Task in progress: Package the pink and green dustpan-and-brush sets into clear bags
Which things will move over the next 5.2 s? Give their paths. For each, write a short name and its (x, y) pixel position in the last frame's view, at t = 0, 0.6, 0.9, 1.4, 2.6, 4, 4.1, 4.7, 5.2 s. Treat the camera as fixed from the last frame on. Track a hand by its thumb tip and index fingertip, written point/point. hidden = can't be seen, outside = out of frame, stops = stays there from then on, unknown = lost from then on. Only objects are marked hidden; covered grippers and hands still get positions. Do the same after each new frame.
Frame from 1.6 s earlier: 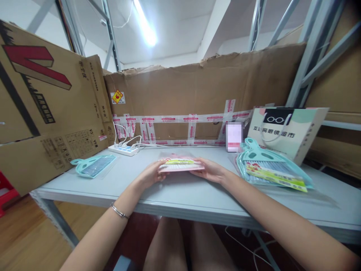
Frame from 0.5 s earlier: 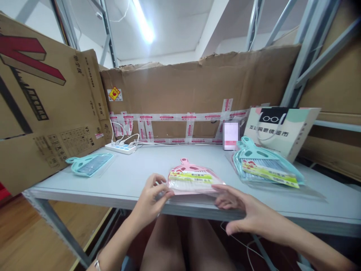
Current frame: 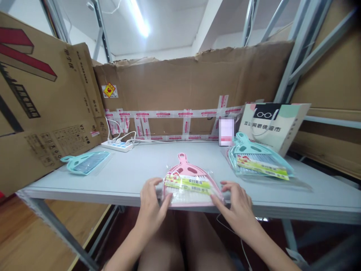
pink dustpan: (189, 184) (191, 176) (188, 171) (179, 142) (193, 148) (182, 151) (182, 151) (148, 151) (151, 147)
pink brush with white bristles: (188, 175) (190, 169) (188, 164) (177, 136) (190, 142) (182, 144) (182, 143) (184, 150) (175, 154)
yellow-green paper label: (188, 183) (190, 183) (189, 177) (180, 139) (191, 143) (204, 146) stops
clear plastic bag: (190, 187) (192, 188) (190, 183) (183, 149) (123, 148) (118, 144) stops
left hand: (168, 194)/(163, 184) (168, 193)/(167, 182) (172, 183)/(167, 171) (172, 136)/(170, 138) (112, 147)/(101, 145) (178, 140)/(176, 133) (179, 140)/(178, 132) (145, 133)/(143, 138) (152, 133)/(149, 132)
right hand: (215, 195)/(221, 193) (214, 195)/(221, 180) (214, 183)/(214, 174) (194, 143)/(197, 148) (200, 146)/(202, 142) (183, 146)/(181, 137) (179, 146)/(177, 139) (180, 142)/(183, 144) (172, 151)/(181, 145)

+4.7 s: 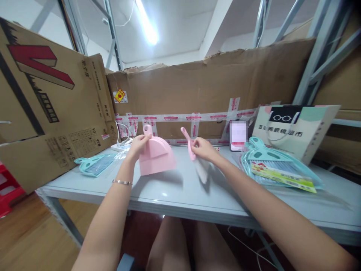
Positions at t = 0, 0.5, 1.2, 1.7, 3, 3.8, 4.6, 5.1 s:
pink dustpan: (156, 155) (160, 151) (164, 157) stops
pink brush with white bristles: (195, 156) (183, 160) (185, 159) (181, 160) stops
green dustpan: (276, 165) (276, 165) (276, 165) hidden (196, 140) (199, 144) (161, 130) (164, 152)
green brush with blue bristles: (273, 159) (273, 159) (273, 159) hidden (193, 137) (196, 142) (206, 131) (193, 157)
yellow-green paper label: (281, 177) (281, 177) (281, 177) hidden (212, 153) hidden hidden hidden
clear plastic bag: (282, 172) (282, 172) (282, 172) hidden (201, 140) (133, 145) (126, 150) (126, 150)
left hand: (153, 137)/(151, 142) (160, 137)/(157, 137) (153, 161)/(157, 164) (204, 164)/(207, 162) (186, 138)/(176, 134) (135, 140)/(116, 130) (157, 133)/(155, 129) (155, 160)/(162, 153)
right hand: (189, 147)/(192, 149) (180, 156)/(189, 149) (187, 148)/(188, 145) unknown

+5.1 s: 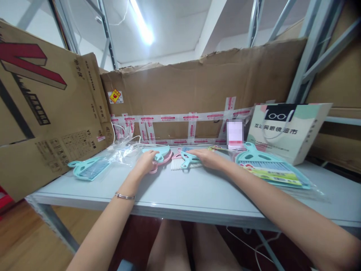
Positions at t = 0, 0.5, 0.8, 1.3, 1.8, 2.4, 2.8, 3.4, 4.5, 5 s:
green dustpan: (161, 153) (164, 152) (152, 153) stops
green brush with blue bristles: (191, 157) (190, 167) stops
green dustpan: (267, 167) (268, 167) (265, 157) (194, 152) (195, 147) (198, 147) (192, 151) (161, 137) (160, 149) (160, 149)
green brush with blue bristles: (262, 160) (263, 160) (264, 150) (191, 146) (191, 142) (194, 142) (189, 142) (201, 135) (207, 159) (207, 159)
yellow-green paper label: (273, 175) (270, 175) (267, 164) (196, 155) (206, 150) (211, 148) (224, 150) stops
clear plastic bag: (275, 173) (273, 174) (268, 164) (197, 158) (176, 142) (84, 158) stops
pink dustpan: hidden hidden hidden (267, 165) (267, 165) (267, 165) (267, 165) (267, 165) hidden (192, 154)
pink brush with white bristles: hidden hidden hidden (263, 160) (263, 160) (263, 160) (263, 160) (263, 160) hidden (190, 147)
yellow-green paper label: hidden hidden hidden (267, 170) (267, 170) (267, 170) (267, 170) (267, 170) hidden (193, 155)
clear plastic bag: hidden hidden hidden (275, 171) (275, 171) (275, 171) (275, 171) (275, 171) hidden (195, 162)
left hand: (152, 161)/(159, 154) (158, 149)/(163, 147) (159, 146)/(165, 145) (181, 139)/(179, 141) (157, 132)/(159, 136) (179, 141)/(178, 135) (177, 139)/(175, 132) (158, 137)/(153, 135) (157, 139)/(163, 134) (180, 140)/(178, 139)
right hand: (200, 158)/(187, 155) (277, 159)/(289, 165) (286, 147)/(291, 153) (206, 137)/(212, 137) (205, 148)/(208, 146) (206, 148)/(207, 146) (212, 136)/(216, 130) (199, 142)/(193, 131) unknown

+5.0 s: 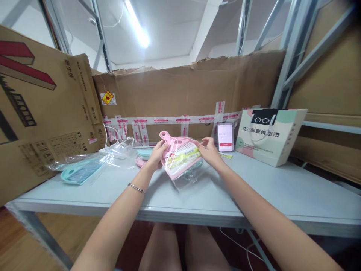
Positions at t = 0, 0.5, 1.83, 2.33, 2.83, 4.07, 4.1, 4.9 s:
pink dustpan: (181, 157) (185, 151) hidden (239, 136) (203, 137) (158, 147) (161, 150) (163, 169)
pink brush with white bristles: (179, 150) (181, 146) hidden (234, 133) (200, 133) (182, 157) stops
yellow-green paper label: (182, 158) (188, 151) hidden (220, 152) (244, 180) stops
clear plastic bag: (184, 165) (182, 158) (122, 145) (118, 149) stops
left hand: (171, 143)/(170, 142) (174, 145)/(169, 145) (119, 141)/(112, 139) (154, 139)/(153, 129) (180, 136)/(181, 132) (144, 128)/(150, 125) (148, 129)/(155, 126) (163, 145)/(165, 150)
right hand: (197, 142)/(202, 141) (193, 153)/(195, 154) unknown

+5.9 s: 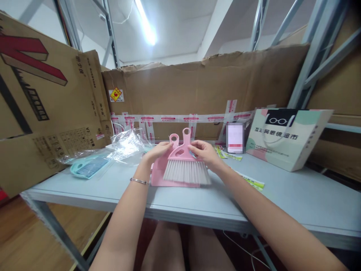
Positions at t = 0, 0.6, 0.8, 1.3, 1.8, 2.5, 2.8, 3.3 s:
pink dustpan: (163, 169) (176, 165) (177, 165) (184, 169) (186, 168) stops
pink brush with white bristles: (186, 160) (229, 153) (229, 152) (183, 163) (185, 163) stops
left hand: (176, 144)/(176, 149) (175, 143)/(175, 148) (175, 142)/(176, 148) (181, 141)/(184, 147) (187, 150)/(185, 150) (185, 146)/(181, 152) (185, 147)/(180, 152) (186, 147)/(180, 156)
right hand: (187, 148)/(189, 148) (232, 125)/(237, 128) (228, 122)/(224, 124) (179, 140)/(184, 140) (185, 146)/(184, 146) (184, 149)/(185, 150) stops

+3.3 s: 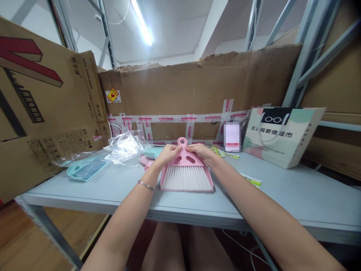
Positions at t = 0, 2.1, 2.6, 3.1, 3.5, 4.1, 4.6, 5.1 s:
pink dustpan: (186, 170) (187, 164) (187, 164) (185, 164) (187, 162) (189, 155) (194, 151) (191, 155)
pink brush with white bristles: (185, 165) (185, 159) (186, 159) (184, 156) (185, 153) (187, 148) (190, 143) (187, 148)
yellow-green paper label: (250, 180) (238, 175) (236, 164) (193, 173) (190, 168) (189, 156) (195, 149) (192, 152)
clear plastic bag: (125, 147) (125, 147) (125, 147) (125, 147) (125, 147) (125, 147) (125, 147) (140, 142)
left hand: (183, 147)/(178, 156) (183, 151)/(184, 150) (183, 152)/(183, 149) (184, 151)/(185, 155) (187, 165)/(189, 152) (184, 160)/(185, 150) (177, 143)/(174, 139) unknown
right hand: (183, 150)/(183, 149) (225, 169)/(235, 167) (224, 152)/(224, 149) (188, 168)/(191, 169) (186, 161)/(193, 162) (200, 156)/(201, 150) (196, 152)/(198, 147) (195, 154)/(195, 149)

